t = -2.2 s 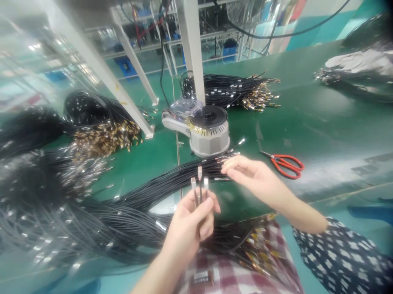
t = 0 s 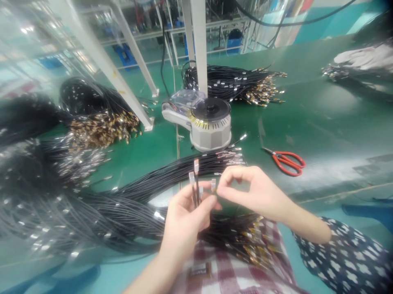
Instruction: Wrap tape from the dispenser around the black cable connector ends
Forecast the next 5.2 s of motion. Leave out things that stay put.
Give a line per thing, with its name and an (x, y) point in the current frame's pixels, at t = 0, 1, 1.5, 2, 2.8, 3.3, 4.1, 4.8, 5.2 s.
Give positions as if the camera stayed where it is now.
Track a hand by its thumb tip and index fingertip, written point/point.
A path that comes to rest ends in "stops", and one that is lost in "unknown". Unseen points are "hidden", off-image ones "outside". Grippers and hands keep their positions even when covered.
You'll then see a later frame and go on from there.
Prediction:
left hand: (218, 196)/(213, 187) (216, 197)/(212, 189) (216, 196)/(212, 188) (216, 196)/(212, 187) (215, 195)/(211, 189) (209, 188)/(210, 190) (215, 194)/(212, 200) (218, 205)/(215, 209) (216, 193)/(216, 195)
right hand: (219, 191)/(223, 197) (217, 190)/(223, 196) (218, 193)/(224, 200) (218, 192)/(223, 199) (217, 191)/(222, 197) (218, 190)/(221, 197) (213, 189)/(216, 194) (217, 196)/(216, 199) (212, 186)/(216, 190)

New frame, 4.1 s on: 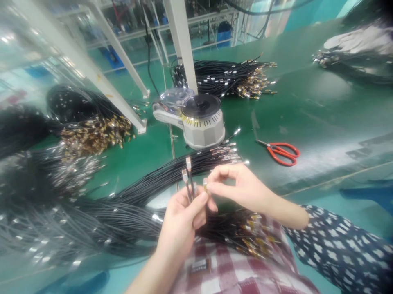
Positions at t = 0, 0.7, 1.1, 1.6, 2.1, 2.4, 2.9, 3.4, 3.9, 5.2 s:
bunch of black cables with silver connectors: (191, 192) (194, 193) (197, 190) (172, 186) (175, 191) (177, 191) (177, 191) (175, 190) (181, 186) (190, 191)
yellow tape piece: hidden hidden hidden hidden hidden (184, 120) (181, 116) (191, 145) (206, 188) hidden
left hand: (210, 191)/(207, 197) (213, 202)/(211, 206) (210, 191)/(212, 192) (193, 184)/(194, 183) (201, 187)/(193, 193) (199, 190)/(193, 194) (199, 191)/(192, 195) (193, 185)/(188, 191) (202, 186)/(199, 186) (202, 187)/(201, 179)
right hand: (207, 187)/(210, 192) (211, 193)/(210, 196) (206, 183)/(211, 187) (207, 178)/(210, 185) (200, 140)/(197, 145) (192, 120)/(187, 128) (188, 121)/(182, 122) (185, 117)/(178, 136) (189, 174)/(209, 208) (206, 186)/(212, 174)

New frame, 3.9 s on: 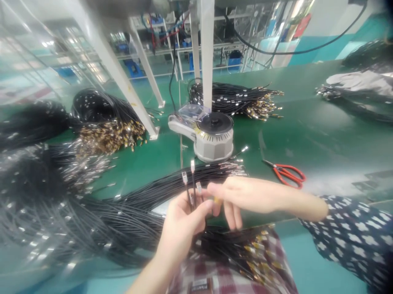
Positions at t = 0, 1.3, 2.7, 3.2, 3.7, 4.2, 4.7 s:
bunch of black cables with silver connectors: (192, 196) (200, 202) (199, 201) (199, 201) (195, 201) (204, 198) (184, 194)
yellow tape piece: (217, 201) hidden (211, 197) (209, 198) (211, 198) hidden hidden
yellow tape piece: hidden (236, 175) (236, 172) (234, 173) (235, 175) (236, 166) (231, 171)
left hand: (213, 199)/(208, 198) (212, 199)/(211, 192) (214, 201)/(207, 199) (211, 202)/(210, 208) (214, 205)/(208, 209) (215, 203)/(216, 206) (199, 192)/(203, 197)
right hand: (205, 185)/(217, 222) (218, 199)/(223, 187) (214, 199)/(224, 189) (211, 195)/(226, 185) (212, 200)/(227, 188) (217, 185)/(225, 175) (215, 203)/(223, 183)

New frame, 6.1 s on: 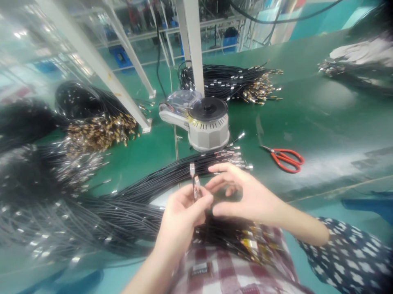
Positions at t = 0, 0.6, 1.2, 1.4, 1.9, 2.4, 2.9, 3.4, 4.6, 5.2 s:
bunch of black cables with silver connectors: (196, 190) (203, 194) (203, 194) (203, 194) (203, 194) (195, 196) (195, 195) (195, 195) (193, 196) (191, 185)
left hand: (213, 194)/(208, 200) (209, 193)/(206, 186) (210, 194)/(208, 187) (210, 194)/(208, 187) (210, 194)/(208, 187) (211, 194)/(204, 199) (208, 193)/(203, 199) (207, 192)/(206, 201) (210, 194)/(207, 203) (203, 187)/(206, 189)
right hand: (215, 211)/(210, 174) (214, 191)/(218, 178) (214, 190)/(219, 178) (214, 190)/(219, 179) (210, 190)/(219, 181) (211, 187)/(222, 180) (211, 186)/(222, 176) (208, 187)/(221, 174) (206, 192)/(215, 176) (212, 161)/(209, 166)

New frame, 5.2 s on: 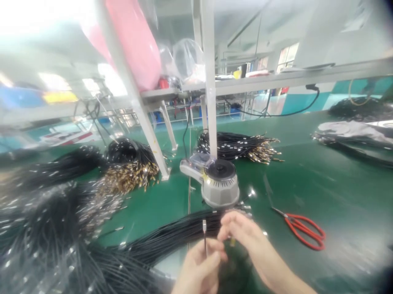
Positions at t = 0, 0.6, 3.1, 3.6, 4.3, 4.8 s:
bunch of black cables with silver connectors: (206, 246) (210, 248) hidden hidden (201, 243) (188, 242)
yellow tape piece: hidden hidden (207, 178) (206, 176) (220, 180) (224, 215)
right hand: (227, 222)/(224, 226) (216, 253)/(213, 251) (212, 187)/(211, 187) (212, 180)/(206, 183) (219, 181)/(211, 188) (212, 240)/(213, 226)

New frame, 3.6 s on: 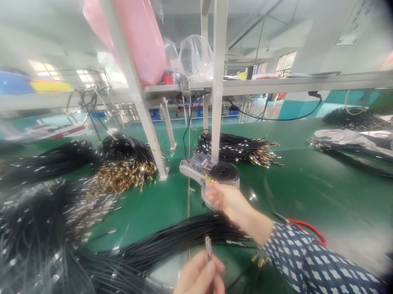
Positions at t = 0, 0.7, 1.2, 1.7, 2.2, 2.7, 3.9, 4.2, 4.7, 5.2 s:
bunch of black cables with silver connectors: hidden (205, 250) (191, 249) (195, 257) (196, 261) (204, 270) (207, 280) (207, 282) (208, 272) (212, 274)
yellow tape piece: (209, 178) (227, 183) (230, 220) (227, 249) (237, 238) (247, 228) (241, 232) stops
yellow tape piece: hidden hidden hidden hidden hidden (229, 252) (223, 265) (223, 264) (223, 263) (221, 268)
right hand: (214, 182)/(209, 185) (226, 184)/(217, 191) (217, 247)/(217, 232) (236, 276)/(223, 271) (232, 276)/(216, 242) (230, 255)/(233, 238) (226, 265)/(235, 252) (228, 266)/(234, 254) (227, 265)/(234, 249) (225, 265)/(233, 248)

